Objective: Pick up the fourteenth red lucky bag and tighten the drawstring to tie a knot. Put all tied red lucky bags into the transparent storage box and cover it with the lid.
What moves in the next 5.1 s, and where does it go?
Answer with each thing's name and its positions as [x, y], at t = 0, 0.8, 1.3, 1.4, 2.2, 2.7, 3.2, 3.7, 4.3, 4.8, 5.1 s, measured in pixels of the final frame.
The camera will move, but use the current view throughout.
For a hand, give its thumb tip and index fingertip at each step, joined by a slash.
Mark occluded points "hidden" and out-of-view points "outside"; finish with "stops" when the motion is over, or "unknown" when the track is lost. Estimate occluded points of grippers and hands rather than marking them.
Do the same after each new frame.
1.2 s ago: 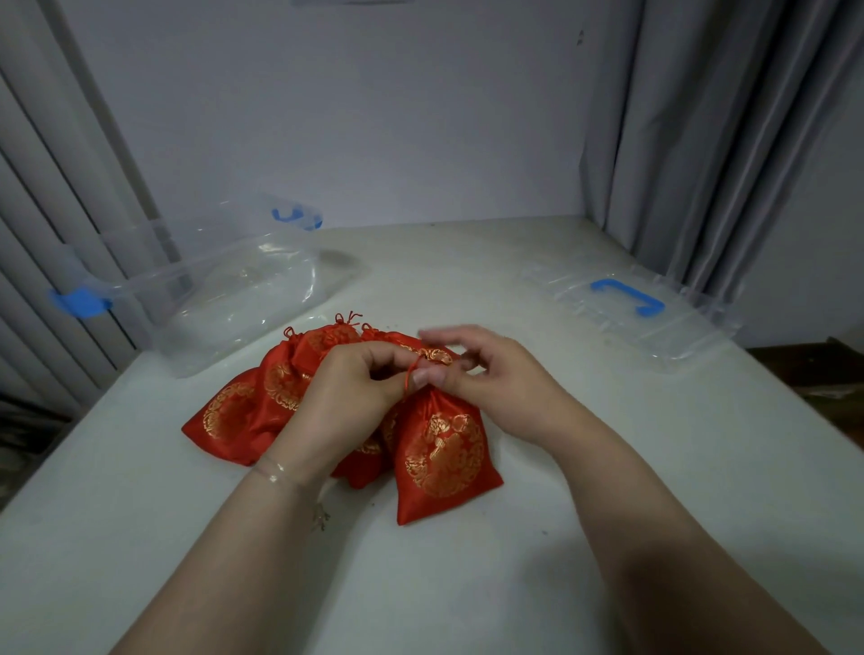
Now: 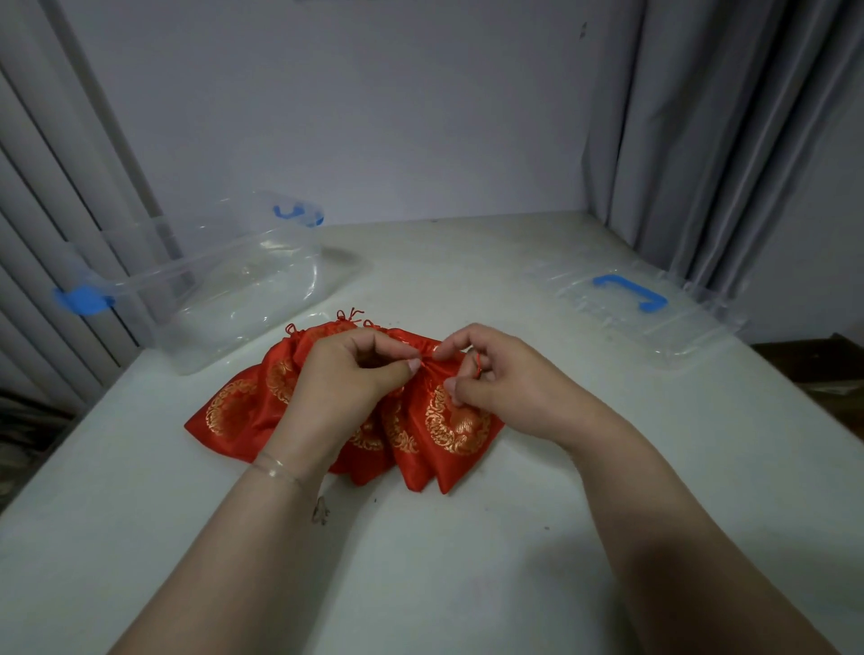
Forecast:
red lucky bag with gold emblem: [456, 425] [423, 435] [413, 440] [414, 443] [423, 447] [401, 397] [378, 393] [384, 393] [428, 185] hidden hidden
small bunch of red lucky bags: [406, 439] [406, 439] [406, 439] [406, 439] [406, 439] [406, 439] [404, 437] [411, 425] [454, 109] [346, 367] [346, 367]
transparent storage box with blue latches: [212, 284] [212, 284] [212, 284] [212, 284] [212, 284] [212, 284] [212, 284] [191, 269] [409, 300] [404, 304] [407, 318]
left hand: [419, 364]/[418, 354] [429, 362]/[433, 345] [422, 356]/[439, 346] [429, 355]/[444, 346] [438, 361]/[444, 364] [363, 310]/[363, 327] [349, 285]/[322, 258] [202, 265]/[204, 254] [341, 283]/[375, 277] [362, 295]/[365, 279] [273, 334]/[245, 327]
right hand: [441, 383]/[434, 358] [441, 358]/[447, 359] [432, 342]/[437, 366] [455, 311]/[448, 360] [462, 360]/[459, 366] [434, 345]/[460, 305] [360, 417]/[387, 301] [395, 402]/[405, 385] [473, 174]/[467, 163] [429, 239]/[453, 194] [380, 354]/[420, 343]

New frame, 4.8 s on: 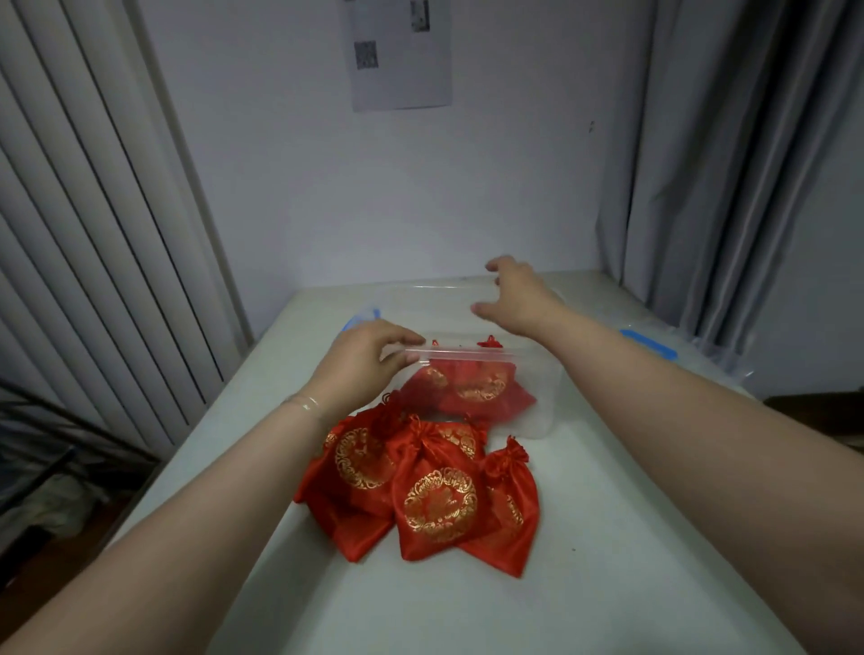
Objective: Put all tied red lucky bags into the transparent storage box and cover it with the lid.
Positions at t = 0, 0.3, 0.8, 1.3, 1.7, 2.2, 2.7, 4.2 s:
large bunch of red lucky bags: [416, 489] [416, 489] [412, 503] [448, 304] [467, 342] [467, 362] stops
transparent lid with blue handle: [653, 351] [653, 351] [653, 351] [653, 351] [653, 351] [653, 351] [665, 324] [470, 315]
left hand: [419, 352]/[420, 338] [348, 382]/[325, 375] [382, 517]/[423, 426] [415, 310]/[408, 233] [449, 324]/[446, 292] [443, 359]/[417, 367] [459, 351]/[418, 362] [358, 315]/[366, 307]
right hand: [470, 307]/[488, 270] [439, 399]/[466, 391] [427, 510]/[432, 431] [489, 287]/[474, 258] [504, 305]/[498, 278] [609, 375]/[631, 368] [647, 357]/[653, 352] [547, 322]/[562, 327]

